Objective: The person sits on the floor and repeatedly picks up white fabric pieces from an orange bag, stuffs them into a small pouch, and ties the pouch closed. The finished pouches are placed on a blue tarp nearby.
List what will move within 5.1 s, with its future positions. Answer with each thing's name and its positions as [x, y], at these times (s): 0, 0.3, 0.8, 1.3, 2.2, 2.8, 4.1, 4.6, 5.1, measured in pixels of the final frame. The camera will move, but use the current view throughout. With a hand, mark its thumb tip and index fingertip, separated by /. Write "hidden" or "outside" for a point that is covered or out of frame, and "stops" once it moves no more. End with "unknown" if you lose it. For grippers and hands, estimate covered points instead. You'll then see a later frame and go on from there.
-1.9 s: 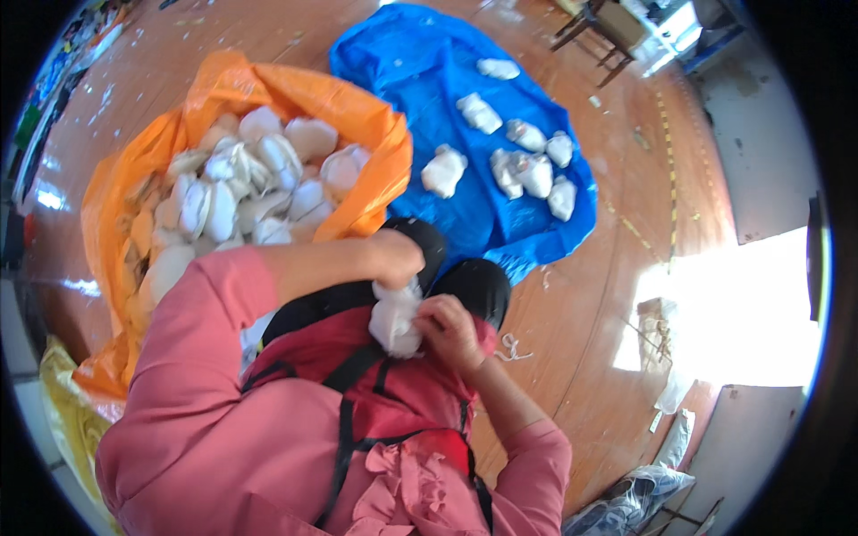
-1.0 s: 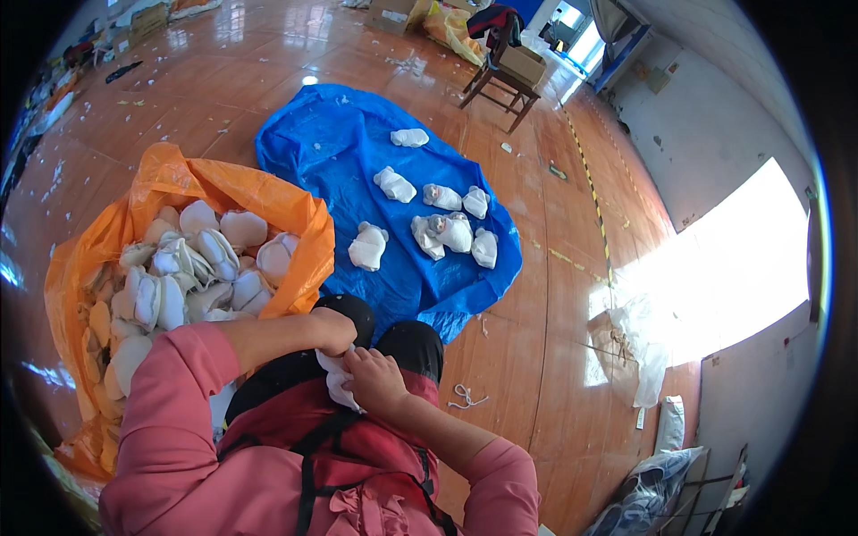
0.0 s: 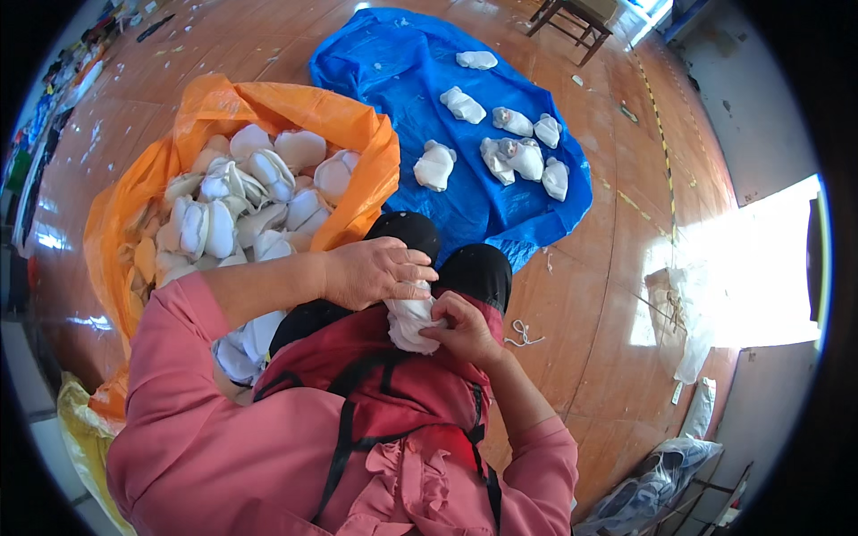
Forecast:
white and gray fabric doll pouch: [410, 318] [404, 317] [395, 304] [365, 332] [383, 315] [389, 281] [391, 271] [385, 264] [416, 275]
left hand: [394, 298]/[429, 295] [388, 294]/[406, 285] [378, 305]/[381, 282] [369, 321]/[364, 325] [375, 292]/[388, 293] [400, 271]/[390, 246] [392, 253]/[390, 248] [383, 240]/[379, 235] [415, 291]/[397, 266]
right hand: [422, 333]/[434, 321] [415, 326]/[424, 307] [397, 324]/[413, 304] [401, 362]/[410, 352] [408, 312]/[411, 307] [411, 301]/[407, 293] [399, 303]/[418, 302] [396, 293]/[416, 283] [429, 287]/[427, 288]

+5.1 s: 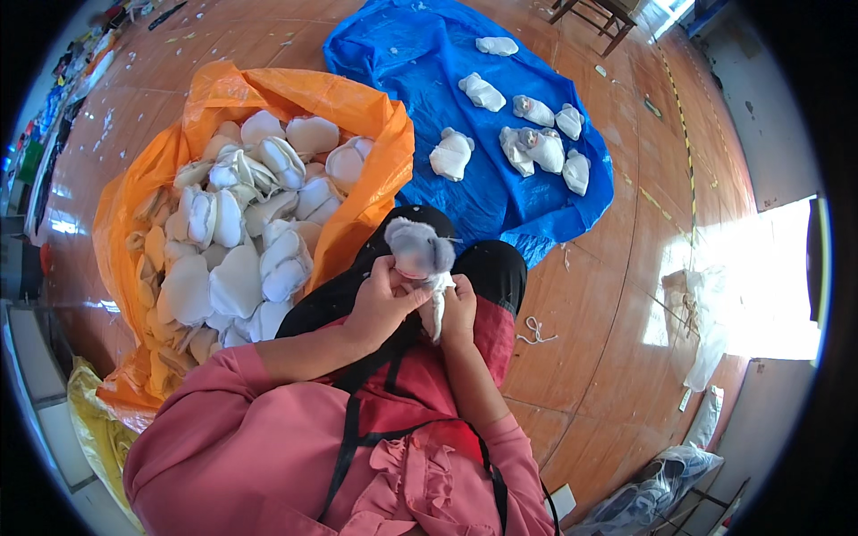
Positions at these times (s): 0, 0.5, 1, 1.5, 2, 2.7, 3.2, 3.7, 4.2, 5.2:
white and gray fabric doll pouch: [425, 271] [417, 271] [415, 266] [418, 269] [435, 274] [418, 266] [401, 266] [399, 275] [414, 314] [386, 283]
left hand: [422, 289]/[404, 263] [407, 303]/[399, 256] [405, 279]/[404, 262] [404, 287]/[398, 276] [412, 287]/[413, 281] [391, 285]/[387, 273] [399, 285]/[387, 272] [404, 307]/[395, 293] [412, 358]/[398, 347] [391, 255]/[388, 257]
right hand: [439, 282]/[437, 284] [440, 284]/[422, 277] [433, 299]/[427, 277] [446, 300]/[438, 290] [469, 301]/[454, 283] [460, 291]/[450, 284] [413, 287]/[418, 275] [419, 283]/[424, 276] [469, 268]/[459, 267] [395, 301]/[401, 276]

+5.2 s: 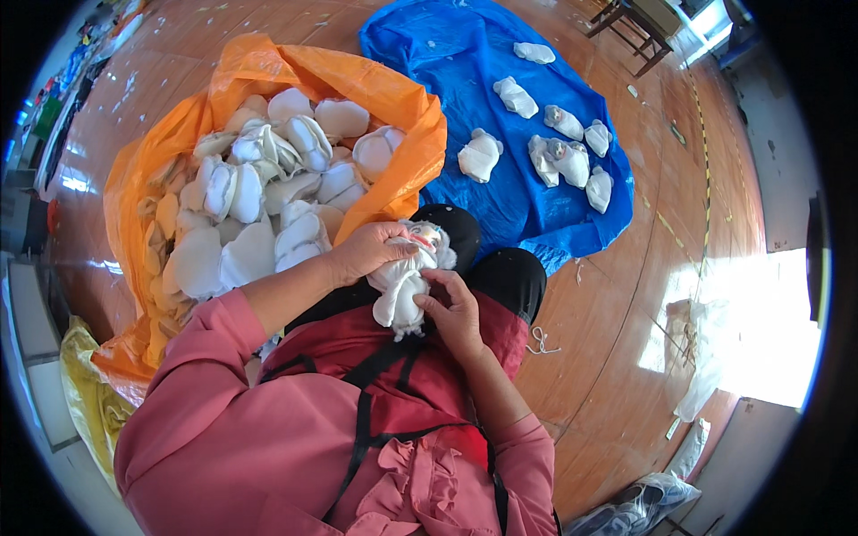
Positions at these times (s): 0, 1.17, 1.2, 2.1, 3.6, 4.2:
white and gray fabric doll pouch: [408, 279] [412, 278] [414, 280] [425, 272] [446, 286] [424, 315]
left hand: [416, 251]/[412, 253] [433, 256]/[424, 244] [435, 258]/[427, 244] [459, 250]/[429, 246] [437, 308]/[466, 278] [438, 318]/[440, 278]
right hand: [414, 299]/[423, 274] [419, 312]/[421, 303] [422, 312]/[425, 302] [411, 320]/[420, 294] [455, 337]/[468, 312] [452, 318]/[467, 306]

